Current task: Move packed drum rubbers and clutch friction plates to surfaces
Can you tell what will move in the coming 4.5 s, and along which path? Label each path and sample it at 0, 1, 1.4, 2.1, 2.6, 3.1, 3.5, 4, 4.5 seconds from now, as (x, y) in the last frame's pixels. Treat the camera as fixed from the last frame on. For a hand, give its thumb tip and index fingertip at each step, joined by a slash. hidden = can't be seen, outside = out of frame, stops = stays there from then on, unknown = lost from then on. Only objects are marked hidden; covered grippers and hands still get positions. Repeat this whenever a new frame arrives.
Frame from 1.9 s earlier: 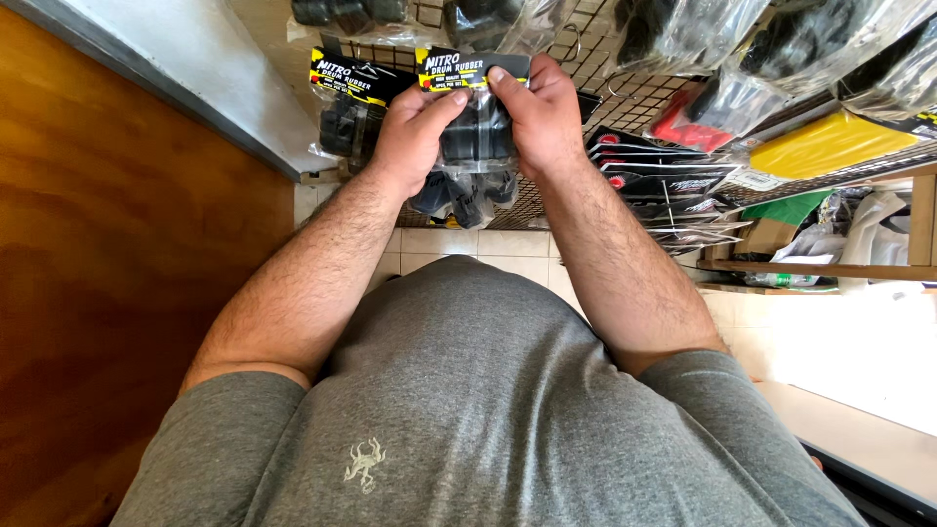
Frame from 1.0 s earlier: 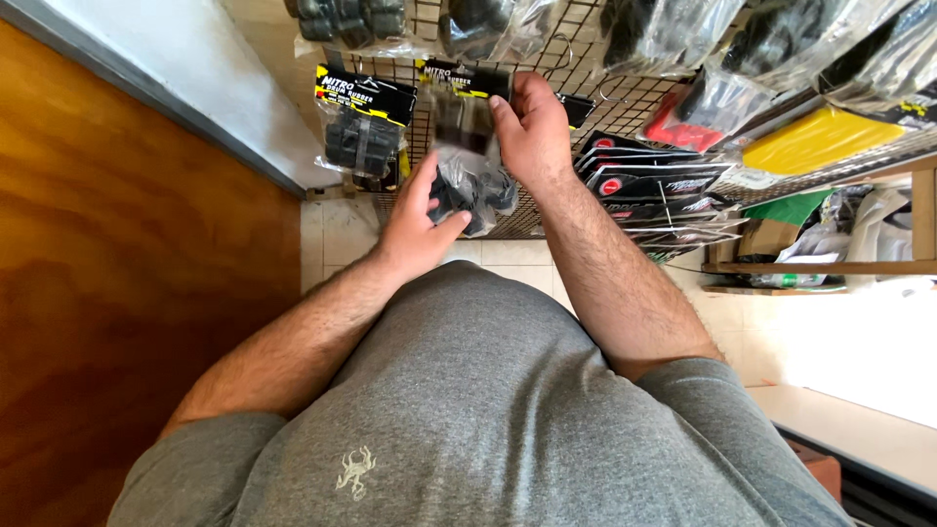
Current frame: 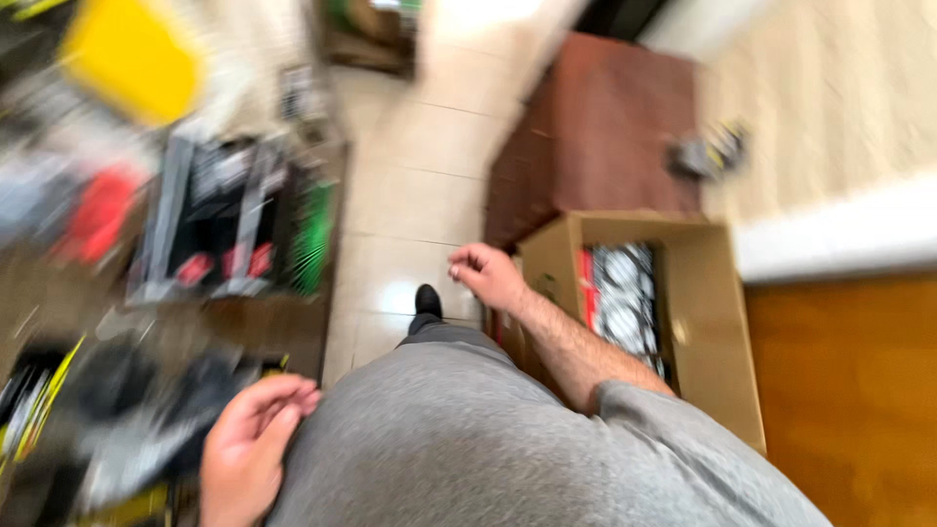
Nitro drum rubber pack: (697, 157) (707, 142) (705, 129) (459, 54) (182, 370) outside outside outside outside
left hand: (293, 410)/(297, 388) (425, 174)/(430, 169) (421, 165)/(429, 159) (436, 134)/(407, 97) (259, 321)/(225, 314) outside outside (112, 522)/outside outside
right hand: (452, 270)/(450, 263) (711, 158)/(710, 167) (702, 153)/(704, 153) (473, 102)/(478, 95) (268, 291)/(269, 280) (43, 491)/(55, 480) outside/(16, 459) outside/(16, 454) outside

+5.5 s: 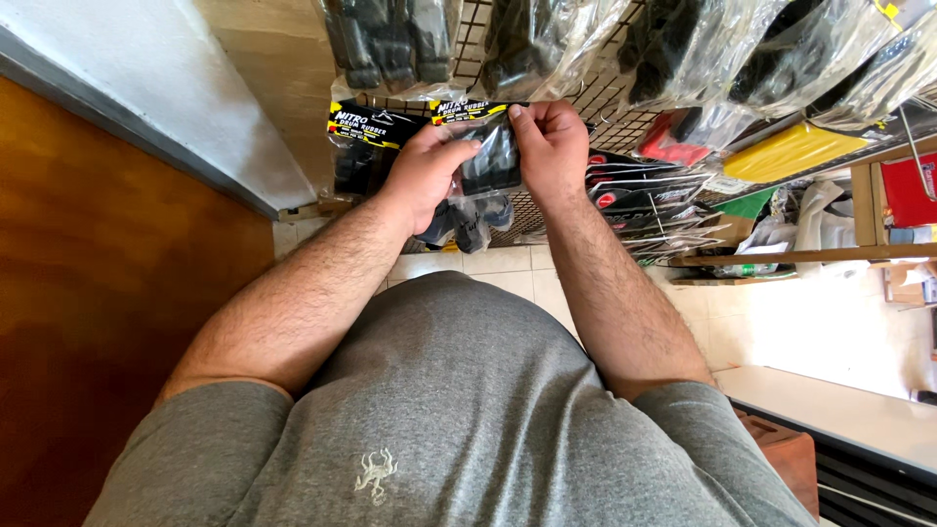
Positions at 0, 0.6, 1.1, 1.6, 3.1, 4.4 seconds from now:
left hand: (477, 143)/(476, 129) (474, 122)/(471, 124) (478, 118)/(475, 122) (472, 126)/(469, 139) (641, 322)/(647, 325) (744, 391)/(743, 392)
right hand: (514, 108)/(522, 123) (508, 111)/(511, 124) (495, 114)/(517, 124) (484, 116)/(515, 142) outside outside

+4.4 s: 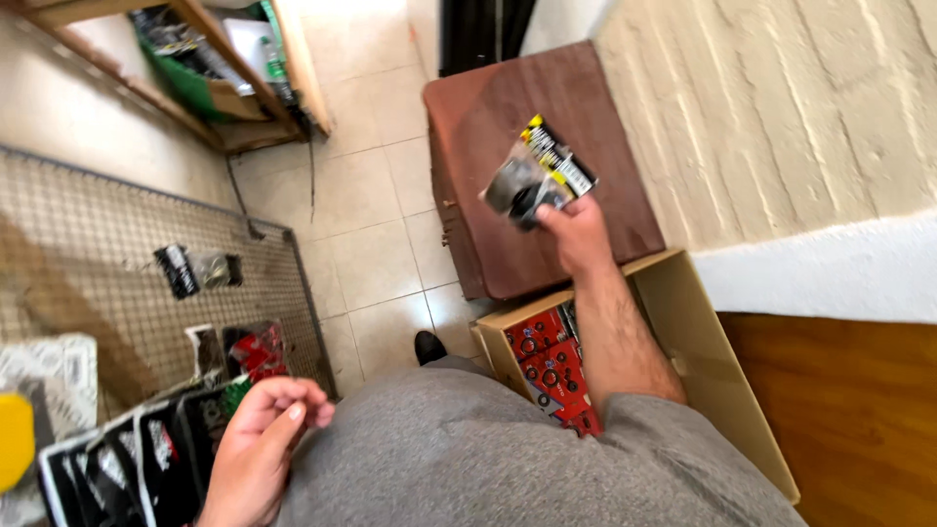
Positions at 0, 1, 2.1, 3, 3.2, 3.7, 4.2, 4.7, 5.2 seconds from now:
Nitro drum rubber pack with barcode sticker: (536, 174) outside outside outside outside outside outside outside hidden
left hand: (298, 407)/(303, 398) outside outside outside outside outside outside outside (407, 489)/(418, 454)
right hand: (536, 211)/(542, 186) outside outside outside outside outside outside (461, 475)/(457, 460) (550, 477)/(551, 455)

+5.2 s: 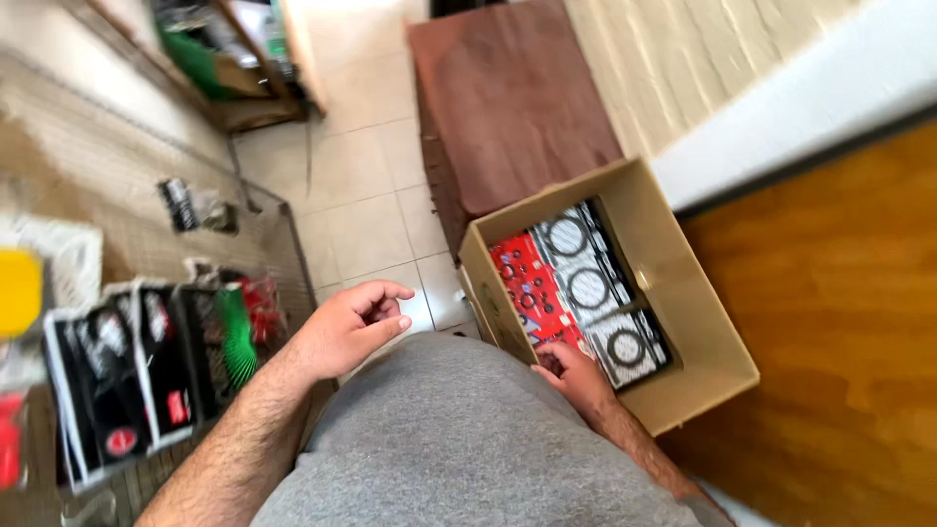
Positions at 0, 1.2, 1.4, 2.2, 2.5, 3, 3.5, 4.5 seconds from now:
TOWO clutch plate pack: (589, 285) (589, 285) (589, 285) (589, 285) (589, 285) (593, 284) (605, 296) (566, 146)
left hand: (399, 323)/(409, 299) (457, 241)/(460, 234) (459, 236)/(463, 228) (468, 228)/(477, 224) (478, 242)/(488, 235) (477, 240)/(484, 231) (492, 238)/(505, 230) (555, 152)/(553, 143)
right hand: (536, 369)/(537, 351) (509, 367)/(518, 363) (505, 353)/(514, 354) (542, 340)/(549, 338) (579, 327)/(593, 324) (586, 300)/(596, 316) (595, 307)/(603, 315) (486, 288)/(500, 286)

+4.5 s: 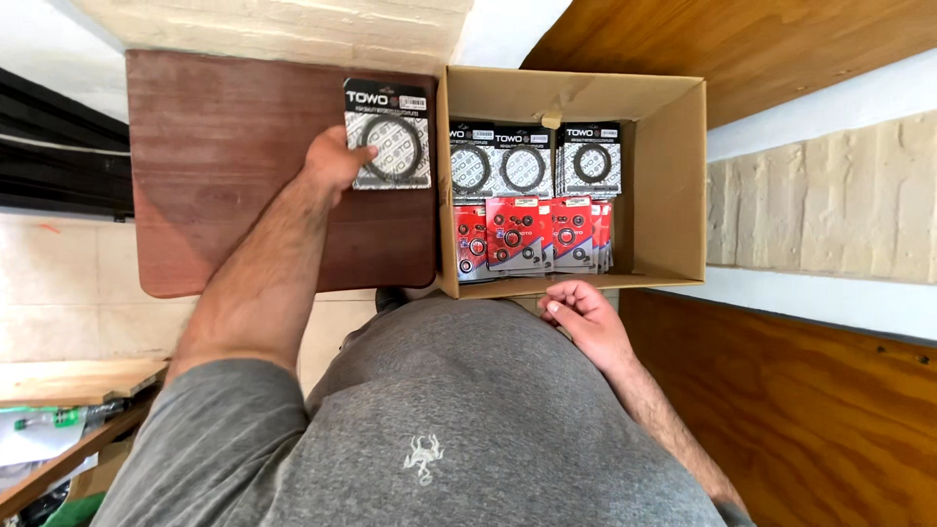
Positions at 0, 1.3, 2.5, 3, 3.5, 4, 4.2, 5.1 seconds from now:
TOWO clutch plate pack: (388, 136) (398, 119) (398, 119) (398, 119) hidden hidden hidden hidden
TOWO clutch plate pack: (521, 162) (521, 158) (555, 191) (468, 208) (395, 132) (397, 128) (397, 126) (390, 118)
left hand: (383, 147)/(364, 141) (474, 274)/(465, 258) (489, 265)/(480, 251) (442, 233)/(434, 218) (380, 143)/(369, 134) (405, 188)/(391, 141) (402, 183)/(397, 147) (393, 171)/(384, 148)
right hand: (552, 308)/(550, 290) (529, 201)/(525, 189) (563, 223)/(561, 219) (514, 283)/(514, 261) (552, 308)/(545, 296) (549, 316)/(545, 307) (544, 318)/(541, 308) (540, 313)/(535, 304)

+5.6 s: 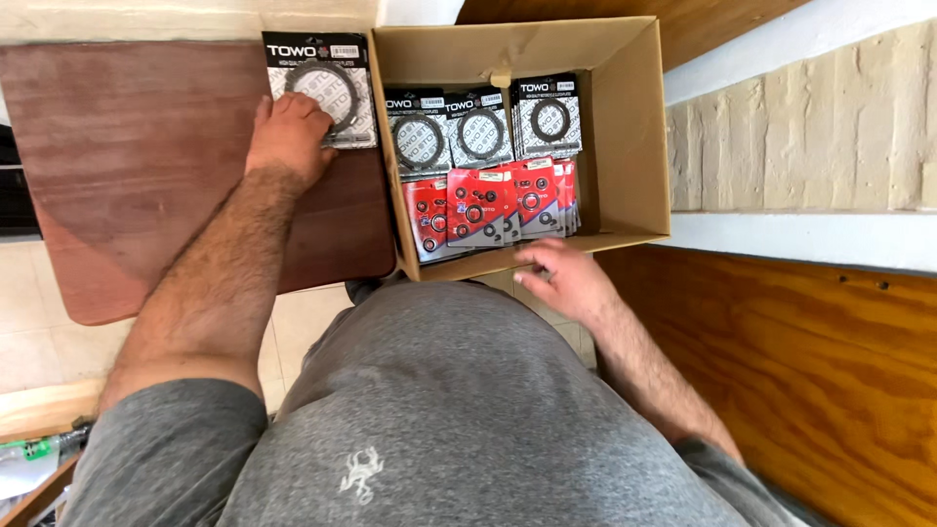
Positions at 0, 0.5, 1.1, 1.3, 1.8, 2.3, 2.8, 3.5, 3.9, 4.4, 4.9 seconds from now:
TOWO small clutch plate pack: (548, 117) (552, 116) (525, 120) (540, 124) (522, 168) (312, 147) (318, 94) stops
TOWO clutch plate pack: hidden hidden hidden hidden (552, 121) (552, 121) (552, 121) (552, 121) (548, 115) (560, 119) (509, 222)
left hand: (332, 155)/(326, 124) (419, 232)/(409, 212) (451, 261)/(439, 240) (451, 260)/(436, 238) (458, 231)/(453, 209) (286, 175)/(286, 173) (300, 117)/(286, 117) (360, 186)/(354, 182) (438, 263)/(430, 247) (446, 275)/(429, 256) (477, 259)/(466, 239)
right hand: (515, 278)/(513, 261) (548, 150)/(560, 134) (542, 126)/(549, 121) (563, 120)/(563, 118) (569, 189)/(579, 168) (520, 257)/(516, 238) (531, 267)/(527, 255) (550, 184)/(547, 178) (535, 153)/(535, 144) (551, 150)/(554, 148) (515, 277)/(514, 263)

